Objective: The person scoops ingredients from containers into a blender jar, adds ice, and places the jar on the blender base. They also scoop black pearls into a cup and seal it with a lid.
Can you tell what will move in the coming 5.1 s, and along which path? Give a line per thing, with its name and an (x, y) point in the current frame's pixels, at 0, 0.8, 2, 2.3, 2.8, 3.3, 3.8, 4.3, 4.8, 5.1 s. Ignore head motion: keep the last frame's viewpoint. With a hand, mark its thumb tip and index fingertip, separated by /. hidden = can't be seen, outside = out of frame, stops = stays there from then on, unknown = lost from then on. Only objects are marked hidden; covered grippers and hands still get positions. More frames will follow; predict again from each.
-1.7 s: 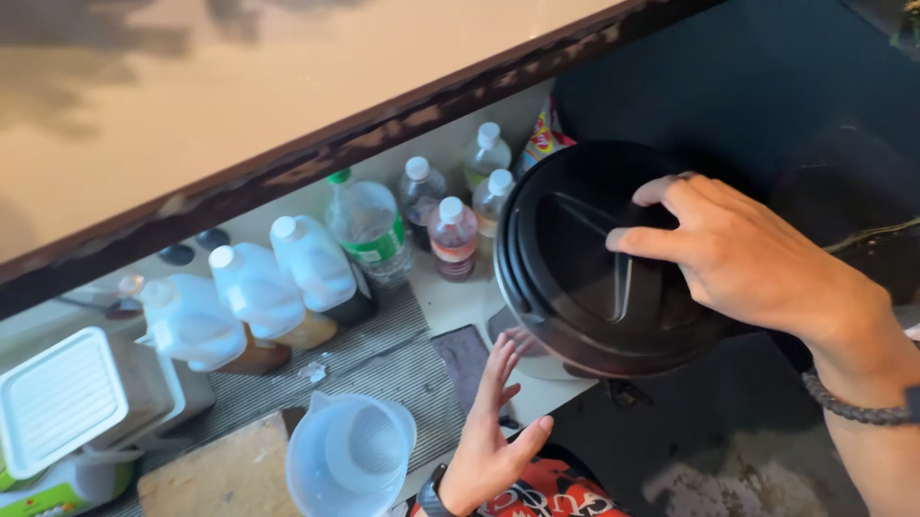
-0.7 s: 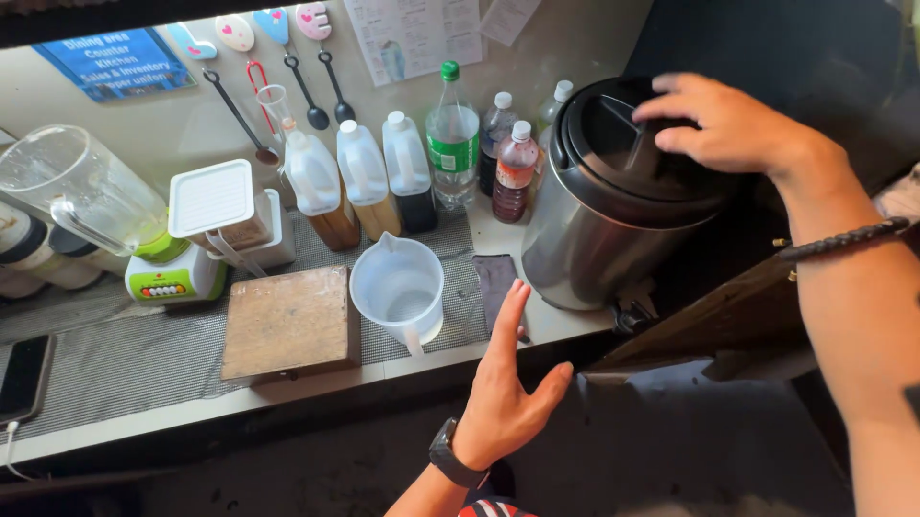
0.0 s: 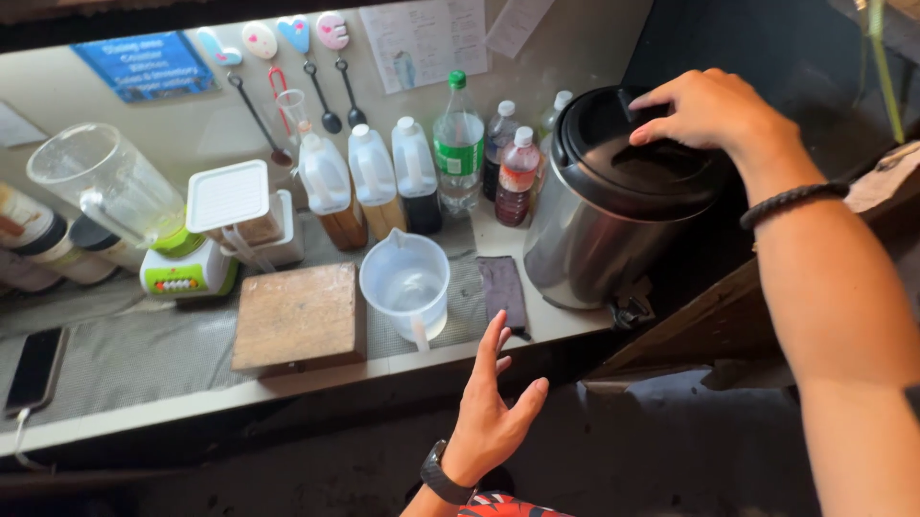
clear plastic cup with black logo: hidden hidden hidden hidden hidden outside (478, 506) (604, 375) (610, 354) (612, 344)
left hand: (542, 385)/(499, 314) outside outside outside outside outside outside/(445, 463) (647, 306)/(640, 290) (651, 298)/(632, 308) (646, 300)/(631, 303)
right hand: (635, 142)/(638, 106) outside outside outside outside outside outside/(487, 493) (582, 391)/(611, 371) (588, 363)/(615, 337) (590, 355)/(611, 325)

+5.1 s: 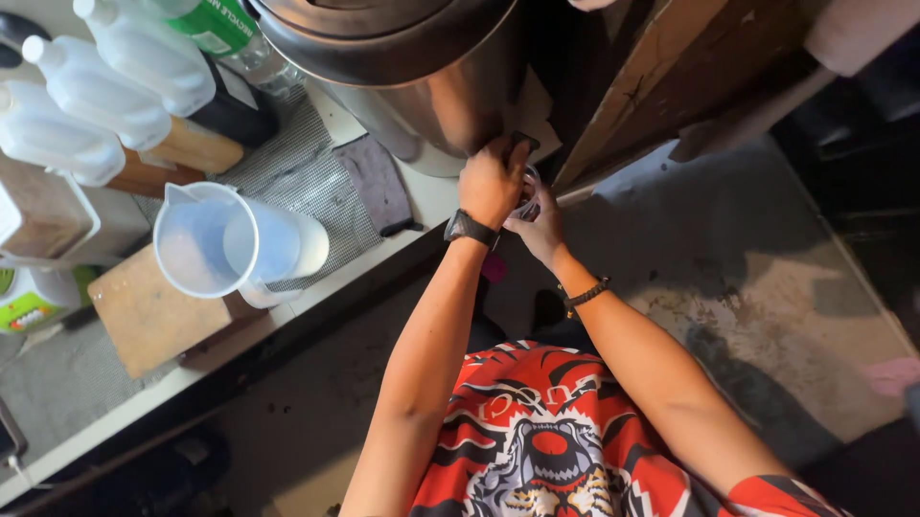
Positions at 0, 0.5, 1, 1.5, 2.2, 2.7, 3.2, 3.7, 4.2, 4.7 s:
clear plastic cup with black logo: (526, 198) (522, 196) (534, 194) (529, 196) (536, 178) (430, 277) outside outside outside outside
left hand: (527, 146)/(516, 153) (515, 155)/(507, 136) (544, 148)/(540, 125) (523, 177)/(517, 154) (516, 134)/(506, 121) (307, 398)/(297, 377) outside (36, 500)/(10, 494) (38, 366)/outside (7, 350)/outside
right hand: (505, 222)/(519, 176) (510, 219)/(528, 173) (516, 218)/(533, 175) (519, 219)/(536, 175) (522, 203)/(522, 162) (445, 310)/(428, 258) (29, 492)/outside outside outside outside

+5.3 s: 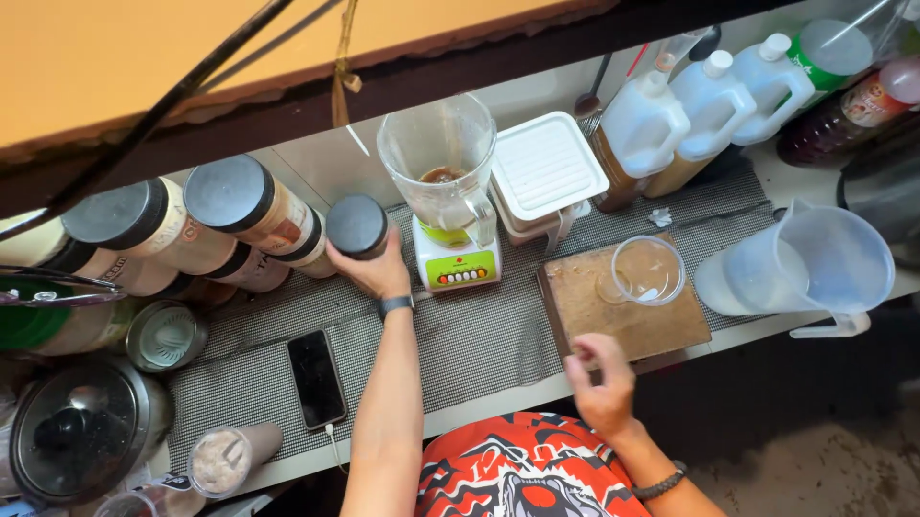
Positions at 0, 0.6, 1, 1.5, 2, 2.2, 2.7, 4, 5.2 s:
small jar of white powder: (362, 238) (426, 377) (433, 388) (452, 367) (422, 375) (434, 371) (447, 363) (434, 326) (421, 363)
small black jar lid: (356, 225) (447, 344) (438, 387) (459, 360) (476, 345) (465, 346) (465, 346) (465, 346) (472, 335)
small orange scoop: hidden hidden hidden hidden (428, 353) (436, 347) (451, 355) (467, 254) (422, 353)
left hand: (395, 231)/(326, 242) (440, 403)/(389, 385) (393, 361)/(415, 356) (402, 346)/(421, 342) (374, 351)/(404, 348) (377, 346)/(405, 344) (383, 347)/(410, 345) (357, 339)/(397, 313) (338, 383)/(368, 362)
right hand: (571, 356)/(579, 338) (435, 354)/(425, 317) (452, 418)/(420, 364) (456, 399)/(456, 320) (498, 396)/(466, 344) (458, 372)/(433, 360) (465, 360)/(450, 344) (517, 241)/(514, 265) (459, 364)/(459, 311)

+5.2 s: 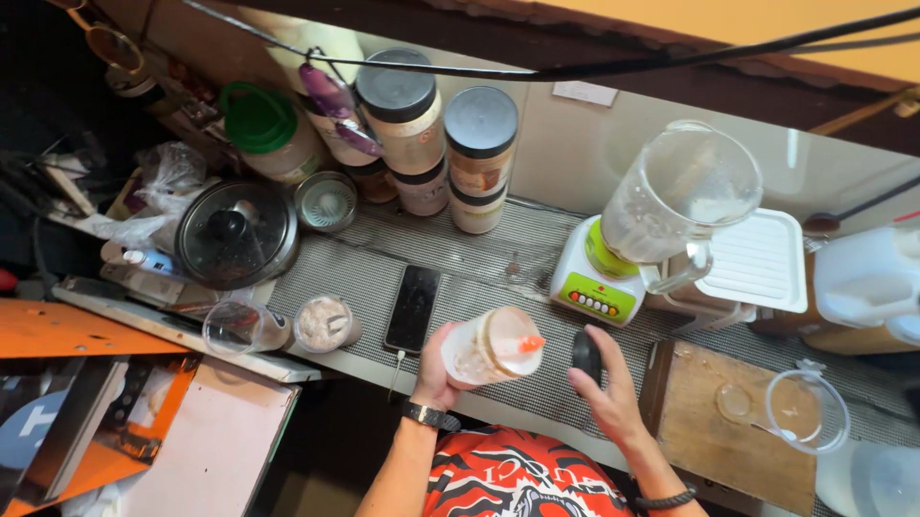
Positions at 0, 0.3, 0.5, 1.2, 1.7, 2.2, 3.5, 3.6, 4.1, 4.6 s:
small jar of white powder: (489, 349) (527, 349) (528, 333) (522, 284) (529, 244) (536, 204) stops
small black jar lid: (586, 359) (563, 347) (561, 329) (522, 256) hidden hidden (547, 187) stops
pale green powder jar with black lid: (319, 55) (319, 55) (319, 55) (319, 55) (299, 29) (217, 105) (355, 96) stops
large labelled jar of white powder: (349, 139) (349, 139) (349, 139) (349, 139) (349, 139) (349, 139) (540, 330) (545, 325) (536, 352) (504, 361)
large black jar lid: hidden (318, 95) (318, 95) (318, 95) (318, 95) (318, 95) (575, 302) (610, 302) (609, 359) (637, 365)
left hand: (446, 323)/(477, 322) (480, 324)/(495, 323) (485, 334)/(477, 316) (489, 331)/(464, 291) (342, 32)/outside (273, 138)/(187, 91) (385, 210)/(354, 197) (457, 287)/(455, 265) (493, 309)/(527, 306) (474, 319)/(510, 326)
right hand: (561, 376)/(585, 331) (549, 376)/(546, 326) (565, 318)/(548, 294) (499, 270)/(504, 236) (469, 203)/(474, 188) (337, 105)/(326, 60) (554, 335)/(574, 266) (582, 324)/(604, 266) (589, 382)/(611, 317) (610, 379)/(619, 352)

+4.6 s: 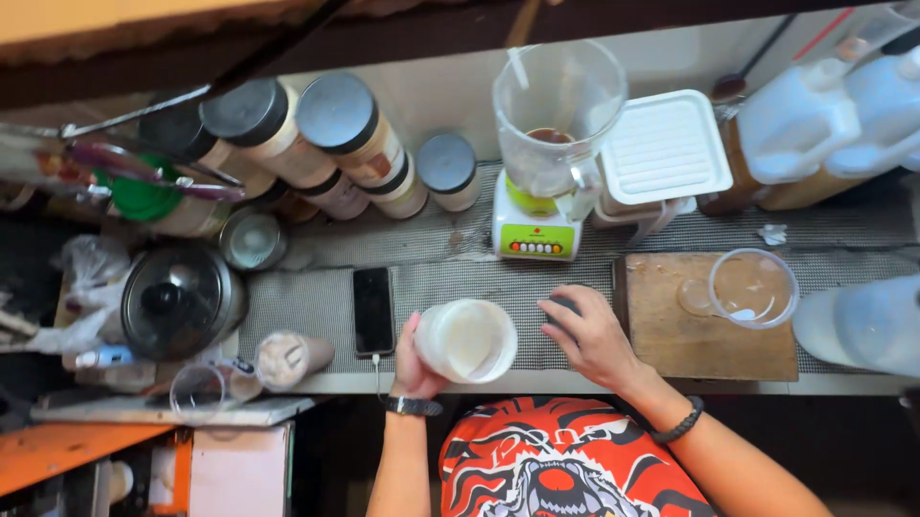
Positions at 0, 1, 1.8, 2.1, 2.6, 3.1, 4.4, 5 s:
large labelled jar of white powder: (463, 340) (464, 342) (478, 319) (474, 298) (467, 177) (477, 197) (443, 297) (465, 311)
large black jar lid: (565, 310) (556, 316) (556, 316) (556, 316) (556, 316) (556, 316) (556, 310) (482, 291)
long black measuring spoon: (750, 66) (750, 79) (513, 295) (520, 303) (594, 80) (545, 202) (654, 170) (654, 170)
left hand: (411, 316)/(451, 308) (406, 322)/(450, 311) (394, 303)/(433, 281) (385, 291)/(425, 269) (369, 202)/(430, 176) (367, 204)/(407, 176) (369, 307)/(420, 286) (375, 327)/(405, 309)
right hand: (546, 331)/(544, 303) (807, 32)/(788, 14) (577, 320)/(543, 281) (566, 313)/(552, 299) (664, 110)/(648, 83) (588, 214)/(543, 189) (547, 312)/(557, 273) (475, 325)/(455, 270)

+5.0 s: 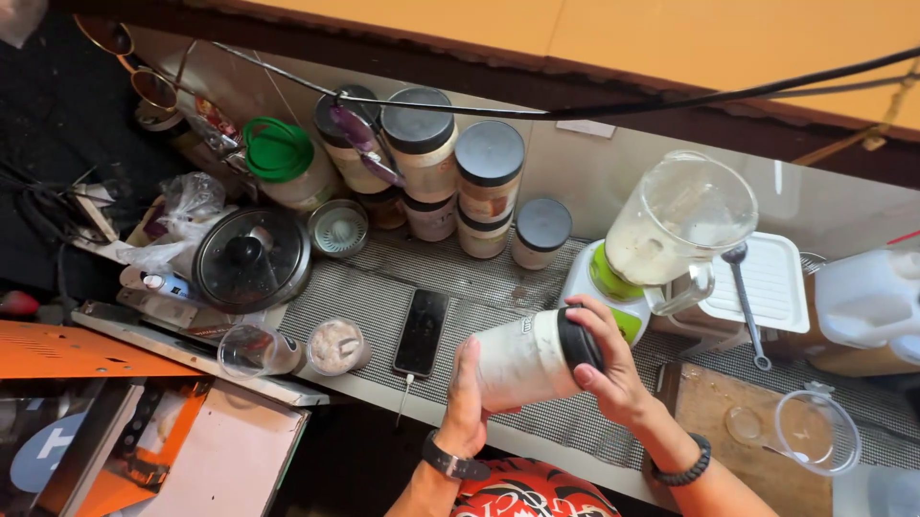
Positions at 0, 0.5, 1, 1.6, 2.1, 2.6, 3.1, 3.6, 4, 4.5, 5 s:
clear plastic cup with black logo: (801, 429) (801, 429) (801, 429) (801, 429) (801, 429) (801, 429) (801, 429) outside outside stops
large labelled jar of white powder: (526, 360) (541, 323) (550, 202) stops
large black jar lid: (579, 345) (580, 286) (561, 169) stops
long black measuring spoon: (746, 302) (746, 302) (746, 302) (746, 302) (746, 302) (746, 302) (746, 302) (746, 302) (746, 302) (746, 302) (727, 364)
square container with white lid: (747, 289) (747, 289) (747, 289) (747, 289) (747, 289) (747, 289) (747, 289) (747, 289) (747, 289) (754, 282) (713, 353)
left hand: (466, 341)/(486, 336) (502, 364)/(480, 300) (493, 320)/(493, 290) (628, 439)/(641, 391) (644, 492)/(604, 433) outside/(588, 460) (551, 487)/(556, 460) (614, 449)/(618, 424) (711, 408)/(704, 376) (759, 314)/(770, 345) (732, 395)/(742, 424)
right hand: (578, 371)/(569, 315) (581, 287)/(568, 252) (528, 213)/(550, 166) (629, 409)/(581, 388) outside/(686, 469) outside/(698, 459) (770, 482)/(811, 490) (884, 402)/outside (841, 420)/(905, 439) (835, 425)/(842, 411) (730, 338)/(716, 329)

